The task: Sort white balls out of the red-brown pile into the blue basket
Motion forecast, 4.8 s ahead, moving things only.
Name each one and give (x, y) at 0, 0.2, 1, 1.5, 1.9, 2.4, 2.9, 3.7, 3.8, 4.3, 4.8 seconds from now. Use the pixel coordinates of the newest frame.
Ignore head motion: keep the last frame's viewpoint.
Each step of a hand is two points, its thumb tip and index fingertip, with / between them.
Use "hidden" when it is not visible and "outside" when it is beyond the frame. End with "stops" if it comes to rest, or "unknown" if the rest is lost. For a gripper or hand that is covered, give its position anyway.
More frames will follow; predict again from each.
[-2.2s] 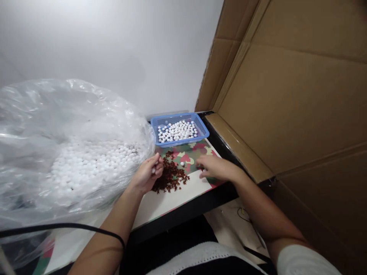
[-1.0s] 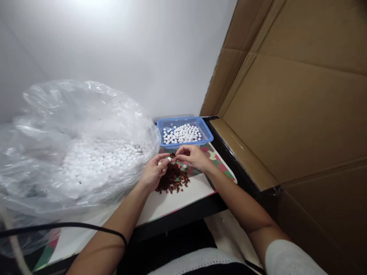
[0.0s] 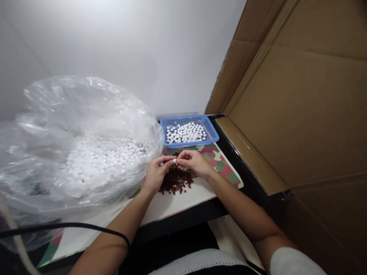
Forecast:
small white ball: hidden hidden hidden hidden (176, 157) (176, 159) (187, 140) hidden hidden hidden hidden
left hand: (176, 161)/(176, 159) (176, 161)/(177, 159) (185, 152)/(188, 151) unknown
right hand: (176, 161)/(179, 161) (176, 162)/(178, 162) (195, 157)/(193, 155) (194, 147)/(194, 148) (182, 157)/(183, 158) (179, 159)/(182, 158) (188, 140)/(185, 139) (181, 160)/(180, 160) (179, 162)/(179, 161) (177, 163)/(178, 163) (181, 153)/(178, 152)

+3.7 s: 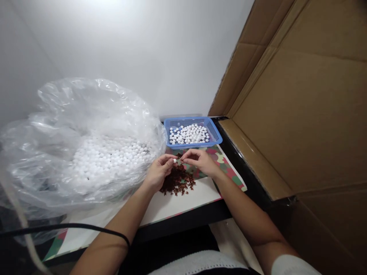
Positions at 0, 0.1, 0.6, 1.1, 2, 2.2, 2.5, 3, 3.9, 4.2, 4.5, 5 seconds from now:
small white ball: hidden hidden hidden hidden hidden hidden (171, 163) (173, 160) (177, 161) (179, 163) hidden hidden
left hand: (176, 158)/(177, 159) (176, 159)/(177, 158) (179, 162)/(178, 162) (174, 155)/(171, 157) (174, 137)/(176, 131) (178, 159)/(177, 153) (174, 156)/(172, 153) (175, 157)/(172, 156) (179, 162)/(177, 160) (178, 159)/(172, 157) (171, 157)/(174, 160) (178, 162)/(178, 159)
right hand: (184, 161)/(183, 160) (182, 162)/(181, 162) (180, 164)/(181, 164) (184, 154)/(181, 153) (192, 159)/(192, 160) (189, 157)/(191, 157) (182, 161)/(183, 161) (181, 163)/(181, 163) (179, 163)/(181, 163) (181, 162)/(179, 160) (190, 165)/(188, 165) (185, 164)/(183, 165)

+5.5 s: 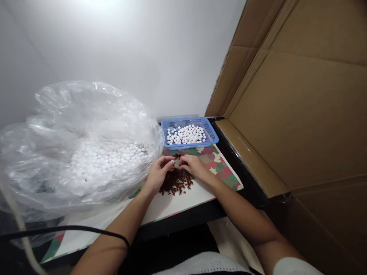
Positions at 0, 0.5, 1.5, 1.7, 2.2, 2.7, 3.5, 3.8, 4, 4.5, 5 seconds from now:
small white ball: hidden hidden hidden hidden hidden hidden (175, 158) (176, 159) (175, 159) (178, 160) (190, 157)
left hand: (175, 162)/(175, 159) (177, 163)/(177, 160) (178, 166)/(176, 166) (175, 161)/(170, 158) (147, 146)/(138, 140) (130, 139)/(129, 140) (175, 157)/(175, 161) (176, 157)/(176, 161) (176, 158)/(177, 161) (177, 156)/(181, 161) (172, 152)/(175, 159)
right hand: (180, 167)/(180, 168) (180, 164)/(182, 163) (176, 163)/(179, 162) (175, 162)/(171, 161) (189, 131)/(185, 126) (185, 163)/(181, 164) (181, 157)/(180, 158) (179, 160)/(179, 161) (178, 160)/(179, 161) (180, 155)/(179, 156) (183, 161)/(183, 157)

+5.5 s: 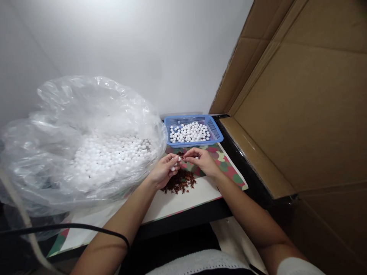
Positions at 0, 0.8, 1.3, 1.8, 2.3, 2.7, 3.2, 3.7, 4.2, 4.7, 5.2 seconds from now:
small white ball: (179, 159) (182, 161) (181, 161) (199, 151) hidden hidden hidden hidden hidden hidden hidden
small white ball: hidden hidden hidden hidden hidden (173, 159) (181, 160) (180, 156) (180, 157) (180, 158) hidden
left hand: (180, 157)/(179, 161) (184, 159)/(183, 163) (182, 158)/(181, 163) (180, 157)/(181, 154) (175, 153)/(182, 152) (180, 159)/(182, 153) (179, 157)/(182, 153) (181, 157)/(179, 155) (182, 157)/(179, 157) (183, 158)/(180, 160) (174, 155)/(174, 152)
right hand: (184, 159)/(185, 158) (183, 162)/(187, 159) (182, 161)/(184, 158) (197, 145)/(195, 150) (186, 160)/(186, 162) (188, 155)/(190, 156) (187, 156)/(187, 156) (184, 156)/(186, 157) (182, 158)/(184, 159) (181, 159)/(181, 155) (185, 157)/(185, 157)

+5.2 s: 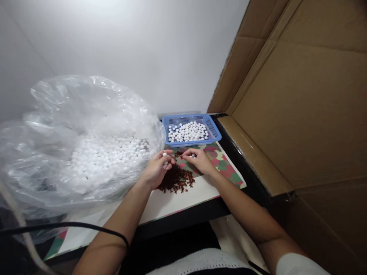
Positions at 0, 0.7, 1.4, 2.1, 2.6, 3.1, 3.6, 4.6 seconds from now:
small white ball: (165, 154) (174, 161) (178, 159) (191, 125) hidden hidden hidden hidden
left hand: (173, 155)/(173, 152) (177, 155)/(177, 156) (182, 157)/(181, 161) (168, 149)/(174, 152) (171, 155)/(172, 154) (176, 158)/(176, 152) (173, 154)/(171, 161) (172, 156)/(171, 156)
right hand: (183, 157)/(184, 157) (182, 157)/(184, 155) (180, 160)/(182, 160) (191, 129)/(190, 126) (186, 156)/(182, 158) (187, 155)/(186, 156) (174, 161)/(172, 158) (176, 159)/(178, 158)

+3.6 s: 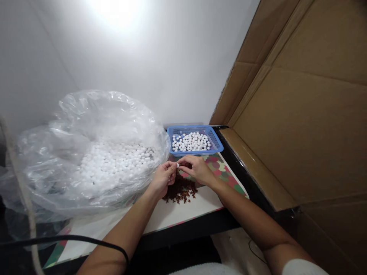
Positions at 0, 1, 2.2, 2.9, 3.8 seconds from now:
small white ball: hidden hidden hidden (169, 166) (176, 165)
left hand: (178, 163)/(176, 169) (177, 164)/(176, 164) (177, 165)/(174, 164) (169, 156)/(174, 165) (177, 163)/(177, 165)
right hand: (179, 169)/(176, 166) (181, 167)/(182, 167) (177, 172)/(180, 172) (188, 160)/(185, 158) (182, 165)/(180, 166)

